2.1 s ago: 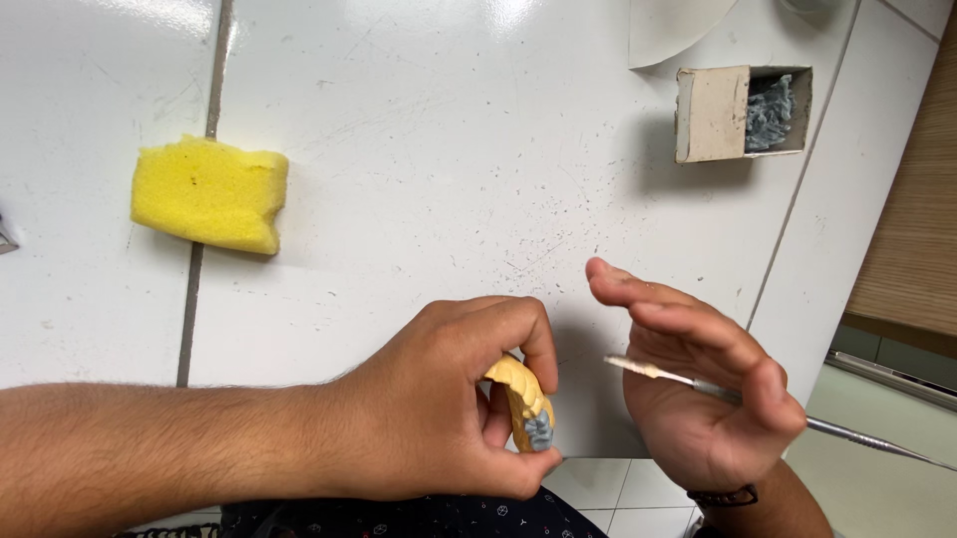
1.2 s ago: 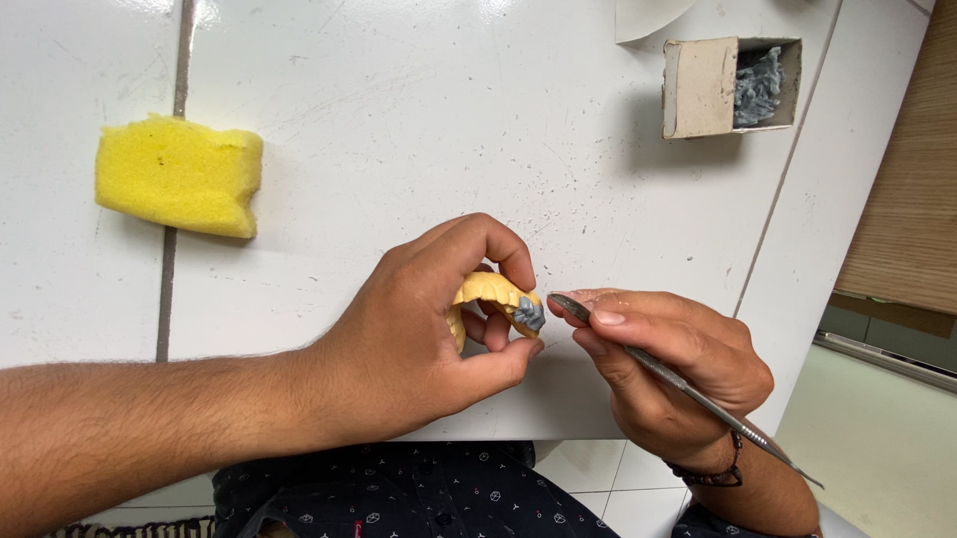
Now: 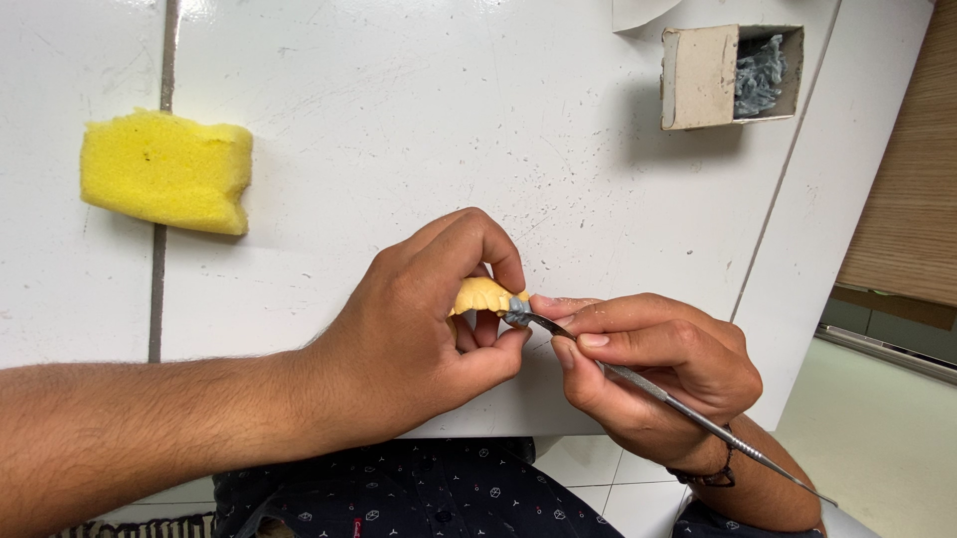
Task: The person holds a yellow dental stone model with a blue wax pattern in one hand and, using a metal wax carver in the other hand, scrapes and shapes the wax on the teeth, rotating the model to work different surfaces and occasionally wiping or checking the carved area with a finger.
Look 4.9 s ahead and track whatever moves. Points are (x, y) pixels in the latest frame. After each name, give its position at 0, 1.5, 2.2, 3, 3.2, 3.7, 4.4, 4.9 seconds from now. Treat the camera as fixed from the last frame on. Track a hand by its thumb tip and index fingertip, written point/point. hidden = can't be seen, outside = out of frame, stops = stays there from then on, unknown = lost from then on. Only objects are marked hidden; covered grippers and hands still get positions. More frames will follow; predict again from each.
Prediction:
yellow dental model with blue wax: (490, 299) (489, 291) (557, 322) (578, 308) (573, 303) (568, 292) (562, 292) (512, 244)
metal wax carver: (673, 403) (670, 388) (784, 351) (758, 425) (758, 424) (917, 375) (801, 371) (703, 345)
left hand: (521, 337)/(507, 287) (529, 335)/(519, 279) (621, 433)/(616, 335) (611, 398)/(596, 322) (612, 385)/(603, 309) (607, 369)/(601, 291) (594, 361)/(583, 290) (513, 289)/(542, 215)
right hand: (563, 346)/(588, 341) (595, 321)/(631, 309) (751, 294)/(674, 261) (688, 363)/(643, 351) (685, 340)/(635, 335) (954, 355)/(783, 275) (724, 263)/(710, 233) (550, 310)/(595, 240)

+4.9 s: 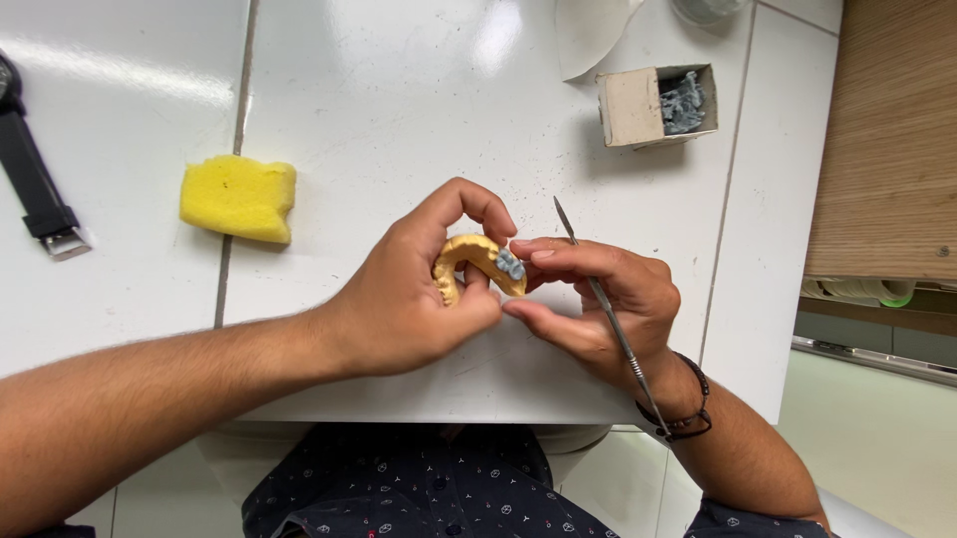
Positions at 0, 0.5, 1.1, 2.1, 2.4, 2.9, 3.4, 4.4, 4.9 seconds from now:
yellow dental model with blue wax: (478, 259) (484, 334) (478, 338) (481, 301) (481, 304) (485, 316) (476, 317) (491, 311) (492, 310)
metal wax carver: (612, 318) (614, 400) (604, 396) (599, 365) (602, 365) (617, 364) (642, 349) (629, 383) (632, 383)
left hand: (482, 290)/(496, 238) (487, 356)/(502, 322) (481, 352)/(496, 327) (487, 320)/(500, 287) (490, 322)/(499, 288) (493, 334)/(505, 304) (483, 330)/(500, 301) (503, 317)/(514, 287) (501, 317)/(512, 283)
right hand: (510, 305)/(531, 252) (518, 378)/(555, 349) (510, 371)/(544, 345) (511, 334)/(539, 308) (516, 334)/(545, 308) (579, 321)/(558, 307) (571, 312)/(568, 292) (548, 345)/(576, 335) (545, 344)/(573, 334)

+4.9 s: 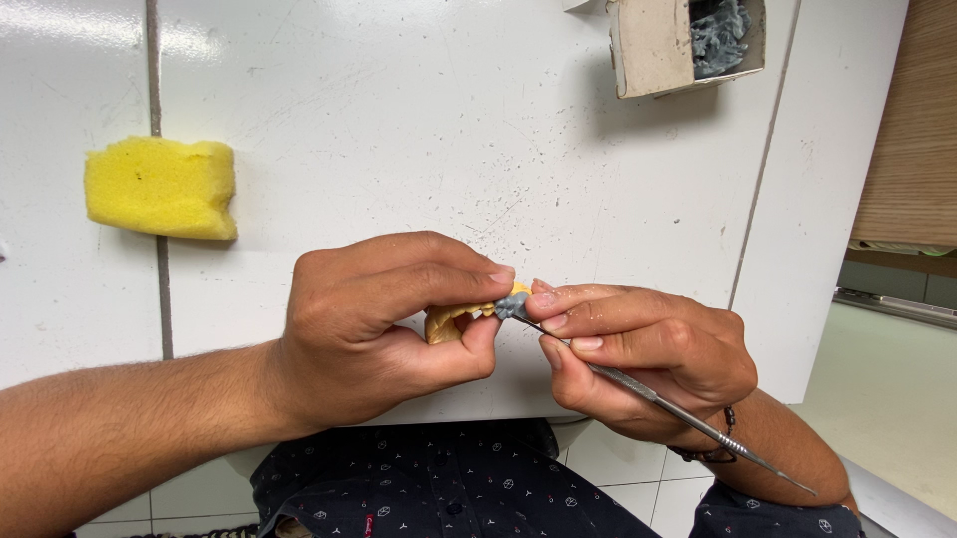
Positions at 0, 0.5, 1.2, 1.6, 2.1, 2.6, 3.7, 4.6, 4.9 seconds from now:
yellow dental model with blue wax: (478, 309) (476, 311) (480, 312) (476, 309) (487, 312) (489, 319) (486, 306) (493, 249) (491, 248)
metal wax carver: (659, 399) (659, 399) (663, 402) (662, 403) (688, 396) (685, 435) (750, 343) (663, 311) (662, 309)
left hand: (492, 316)/(503, 276) (494, 318)/(505, 278) (500, 321)/(511, 282) (497, 317)/(509, 278) (499, 323)/(511, 284) (497, 335)/(511, 292) (496, 323)/(512, 283) (456, 248)/(492, 228) (456, 245)/(492, 224)
right hand: (549, 343)/(584, 336) (553, 340)/(589, 332) (555, 348)/(591, 338) (552, 348)/(585, 339) (586, 337)/(623, 331) (716, 491)/(610, 383) (811, 297)/(629, 287) (549, 274)/(586, 235) (547, 270)/(583, 234)

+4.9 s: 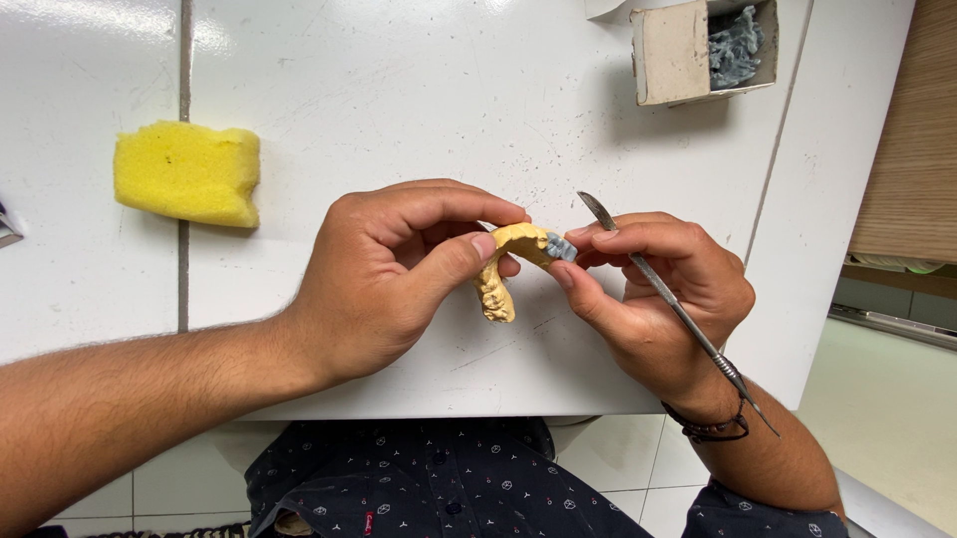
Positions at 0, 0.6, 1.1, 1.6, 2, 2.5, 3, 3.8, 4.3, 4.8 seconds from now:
yellow dental model with blue wax: (514, 245) (513, 251) (515, 249) (526, 255) (543, 263) (551, 281) (555, 285) (542, 267) (526, 259) (521, 257)
left hand: (484, 240)/(518, 221) (482, 245)/(516, 230) (485, 244)/(515, 230) (496, 253)/(516, 234) (503, 281)/(528, 240) (536, 328)/(577, 216) (532, 326)/(584, 233) (522, 315)/(556, 241) (498, 278)/(535, 236) (492, 258)/(538, 233)
right hand: (566, 269)/(604, 234) (565, 275)/(603, 241) (564, 276)/(601, 243) (571, 278)/(613, 245) (573, 274)/(613, 240) (574, 282)/(615, 245) (586, 274)/(617, 245) (592, 262)/(621, 236) (580, 267)/(618, 239) (571, 280)/(612, 250)

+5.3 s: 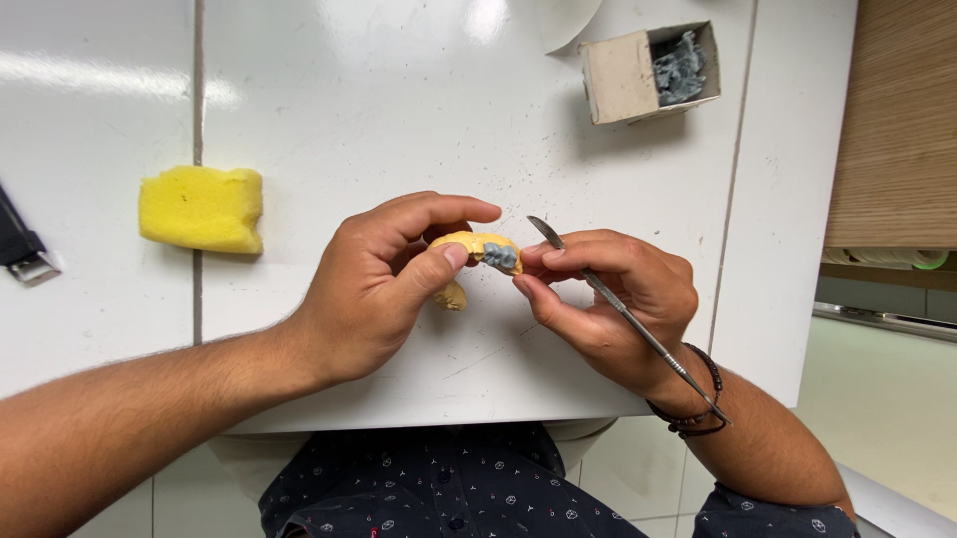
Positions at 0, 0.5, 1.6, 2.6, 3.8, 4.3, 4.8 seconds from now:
yellow dental model with blue wax: (476, 253) (484, 242) (498, 271) (494, 274) (492, 293) stops
metal wax carver: (631, 318) (641, 319) (659, 323) (664, 322) (652, 362) stops
left hand: (457, 250)/(490, 221) (464, 254)/(488, 215) (511, 325)/(514, 206) (507, 314)/(522, 217) (494, 328)/(532, 233) (490, 318)/(532, 232) (489, 313)/(530, 234)
right hand: (525, 280)/(551, 251) (545, 258)/(567, 232) (553, 286)/(568, 270) (556, 287)/(577, 292) (537, 319)/(564, 314) (536, 313)/(566, 314) (534, 311)/(562, 315)

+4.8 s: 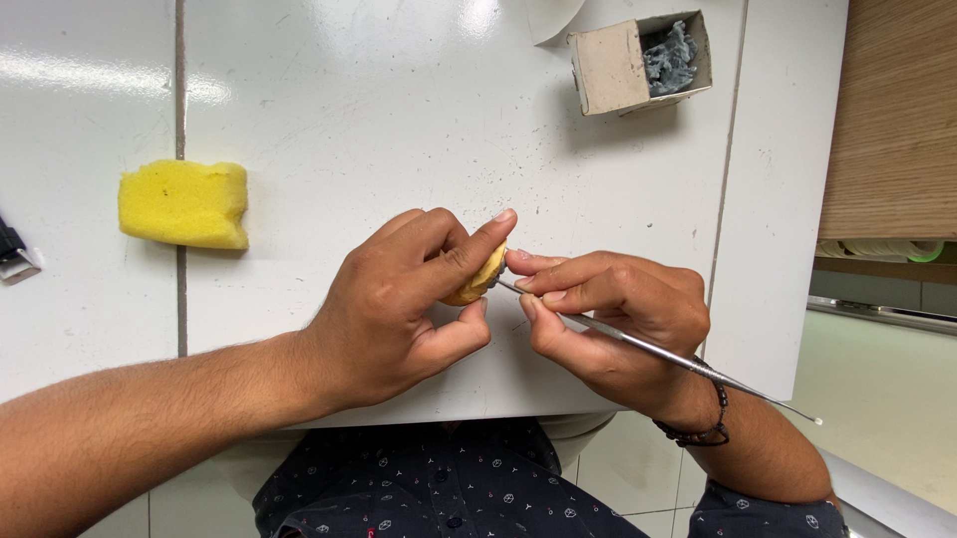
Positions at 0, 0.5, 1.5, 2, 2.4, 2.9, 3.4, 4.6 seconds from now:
yellow dental model with blue wax: (480, 279) (481, 281) (481, 305) (487, 284) (489, 286) (489, 285) (490, 290) (491, 293)
metal wax carver: (655, 350) (657, 351) (713, 300) (671, 343) (656, 367) (655, 361) (655, 366) (663, 366)
left hand: (477, 303)/(520, 215) (477, 303)/(520, 219) (463, 340)/(537, 255) (491, 323)/(527, 213) (492, 327)/(530, 218) (492, 327)/(531, 218) (487, 332)/(533, 223) (488, 334)/(534, 228)
right hand: (525, 300)/(555, 303) (526, 294)/(556, 300) (613, 255)/(607, 242) (555, 301)/(572, 288) (532, 301)/(569, 302) (535, 310)/(570, 304) (537, 313)/(568, 305) (541, 316)/(575, 308)

